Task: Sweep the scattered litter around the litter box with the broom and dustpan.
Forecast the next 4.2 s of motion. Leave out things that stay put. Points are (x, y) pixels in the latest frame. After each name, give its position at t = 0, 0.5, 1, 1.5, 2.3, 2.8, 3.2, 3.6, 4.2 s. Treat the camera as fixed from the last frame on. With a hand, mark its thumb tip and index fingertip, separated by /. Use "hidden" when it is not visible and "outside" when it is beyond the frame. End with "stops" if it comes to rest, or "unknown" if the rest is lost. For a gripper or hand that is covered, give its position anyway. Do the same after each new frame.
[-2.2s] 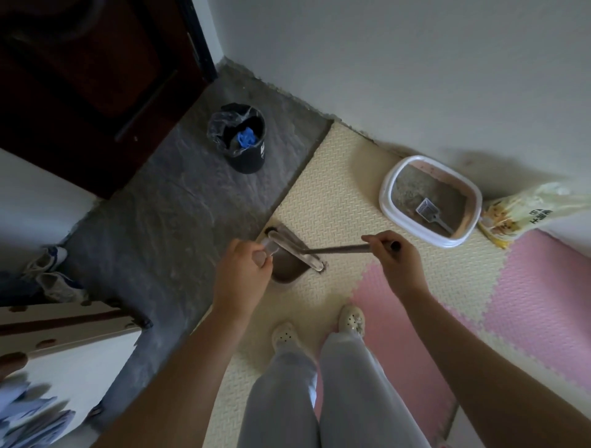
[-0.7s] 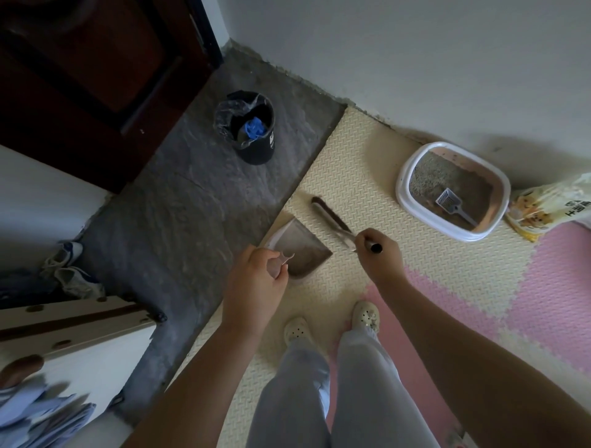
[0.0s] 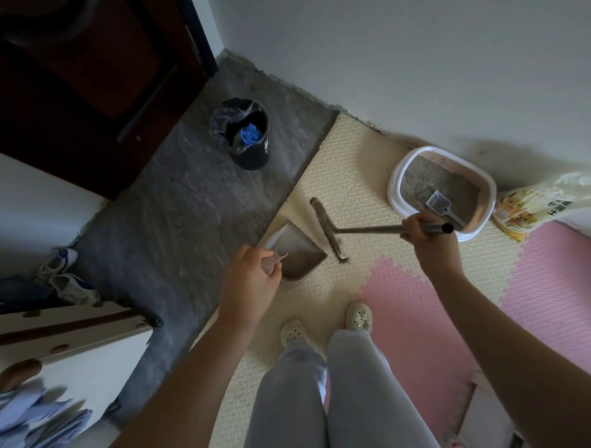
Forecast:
broom with metal handle: (362, 230) (382, 216) (375, 224) (408, 137) (426, 110) (408, 149) (376, 214) (392, 206) (391, 160)
long-handled pink dustpan: (292, 252) (318, 234) (332, 228) (364, 166) (407, 104) (381, 132) (326, 184) (325, 211) (353, 177)
left hand: (277, 268)/(270, 260) (293, 252)/(286, 243) (297, 236)/(289, 236) (326, 185)/(320, 176) (387, 113)/(381, 105) (347, 144)/(342, 138) (290, 190)/(285, 182) (281, 217)/(277, 210) (317, 181)/(312, 174)
right hand: (407, 221)/(402, 228) (389, 225)/(386, 229) (405, 212)/(404, 221) (436, 146)/(429, 146) (440, 127)/(434, 126) (426, 167)/(420, 166) (403, 234)/(396, 230) (431, 212)/(425, 210) (398, 186)/(394, 182)

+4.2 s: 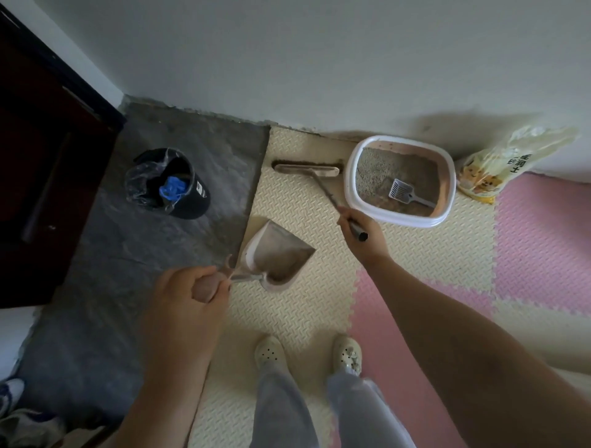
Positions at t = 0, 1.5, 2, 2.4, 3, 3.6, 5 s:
broom with metal handle: (326, 192) (359, 245) (404, 294) (450, 296) (450, 299) (365, 345) (364, 353)
long-handled pink dustpan: (273, 256) (312, 287) (326, 322) (347, 339) (345, 347) (307, 373) (286, 373)
left hand: (225, 281)/(215, 274) (256, 334)/(242, 325) (272, 354)/(261, 348) (288, 368)/(274, 359) (295, 367)/(283, 356) (276, 363)/(268, 350) (243, 372)/(233, 359)
right hand: (343, 221)/(338, 217) (389, 282)/(381, 279) (450, 345)/(441, 342) (524, 313)/(516, 309) (481, 321)/(475, 321) (426, 360)/(414, 358) (468, 368)/(467, 377)

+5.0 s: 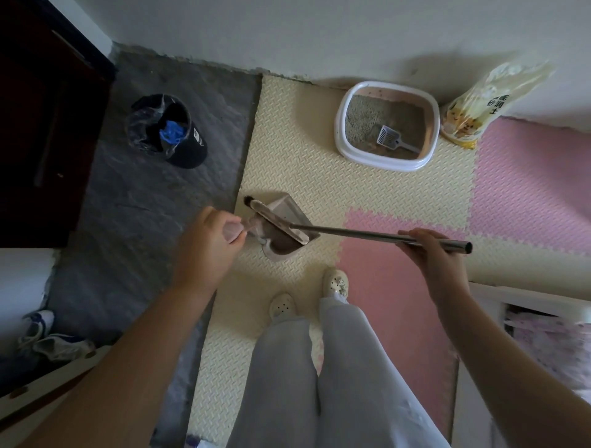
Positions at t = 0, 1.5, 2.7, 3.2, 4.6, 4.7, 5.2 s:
broom with metal handle: (337, 232) (321, 222) (257, 320) (254, 276) (309, 283) (307, 283) (262, 318)
long-handled pink dustpan: (276, 235) (254, 258) (205, 378) (191, 352) (210, 377) (212, 373) (203, 378)
left hand: (244, 233)/(236, 223) (212, 280)/(200, 276) (176, 374)/(162, 371) (144, 388)/(132, 394) (166, 407)/(152, 403) (169, 403)/(155, 399) (167, 392)/(154, 389)
right hand: (413, 235)/(410, 237) (387, 214)/(378, 215) (296, 305)/(292, 306) (311, 238)/(307, 243) (354, 269)/(353, 269) (336, 278)/(333, 280) (291, 313)/(286, 316)

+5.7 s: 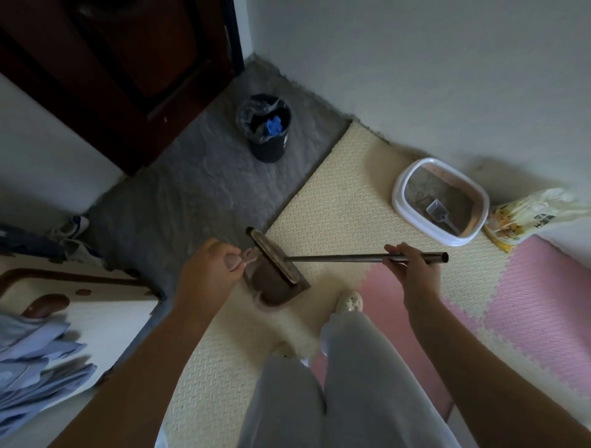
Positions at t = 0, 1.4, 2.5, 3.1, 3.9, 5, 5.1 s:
broom with metal handle: (328, 259) (380, 24) (360, 16) (340, 37) (358, 24) (368, 4) (360, 5)
long-handled pink dustpan: (271, 280) (338, 41) (336, 13) (315, 14) (335, 5) outside outside
left hand: (243, 264)/(236, 255) (317, 50)/(312, 44) (306, 14)/(300, 9) (303, 19)/(302, 12) (322, 5)/(313, 8) outside outside
right hand: (398, 248)/(397, 249) (408, 7)/(404, 14) (380, 7)/(375, 17) (366, 36)/(362, 43) (382, 21)/(379, 22) (394, 2)/(388, 2) (387, 4)/(382, 2)

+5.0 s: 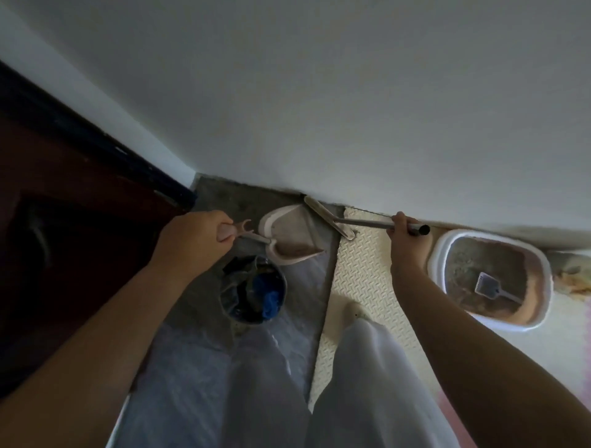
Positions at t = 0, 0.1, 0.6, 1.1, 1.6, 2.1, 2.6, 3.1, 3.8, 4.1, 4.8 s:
broom with metal handle: (358, 223) (348, 228) (313, 256) (297, 243) (261, 234) (269, 252) (263, 237) (251, 241) (246, 242) (229, 245) (256, 246)
long-handled pink dustpan: (287, 236) (267, 231) (218, 232) (208, 222) (183, 206) (189, 214) (196, 216) (189, 214) (193, 216) (188, 214) (188, 211)
left hand: (234, 231)/(229, 229) (215, 223)/(214, 223) (166, 213)/(169, 210) (172, 189)/(176, 187) (168, 183)/(170, 179) (180, 187)/(183, 184) stops
right hand: (400, 213)/(391, 218) (392, 224)/(383, 226) (350, 261)/(336, 261) (320, 256)/(305, 256) (280, 262)/(270, 254) (308, 301)/(306, 291) (286, 266)/(279, 256) (290, 282)/(285, 273) (266, 271)/(261, 261) (265, 287)/(263, 279) (273, 279)/(270, 271)

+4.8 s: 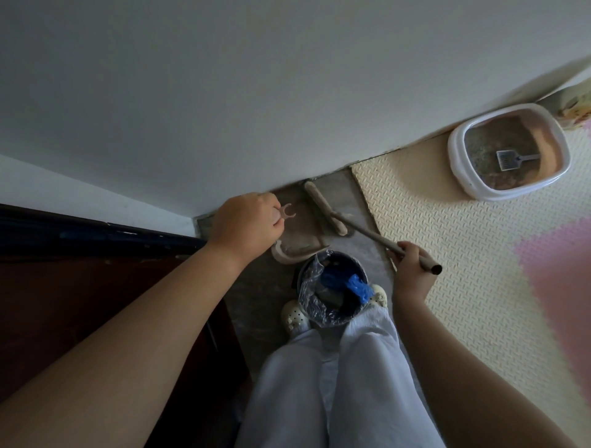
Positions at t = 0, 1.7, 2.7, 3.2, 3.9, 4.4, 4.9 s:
broom with metal handle: (362, 230) outside outside (569, 203) (506, 164) (525, 180) (510, 183)
long-handled pink dustpan: (296, 232) outside hidden hidden outside outside outside
right hand: (406, 249)/(397, 244) outside outside (578, 117)/(568, 119) (482, 124)/(477, 128) (492, 139)/(508, 140) (487, 145)/(487, 148)

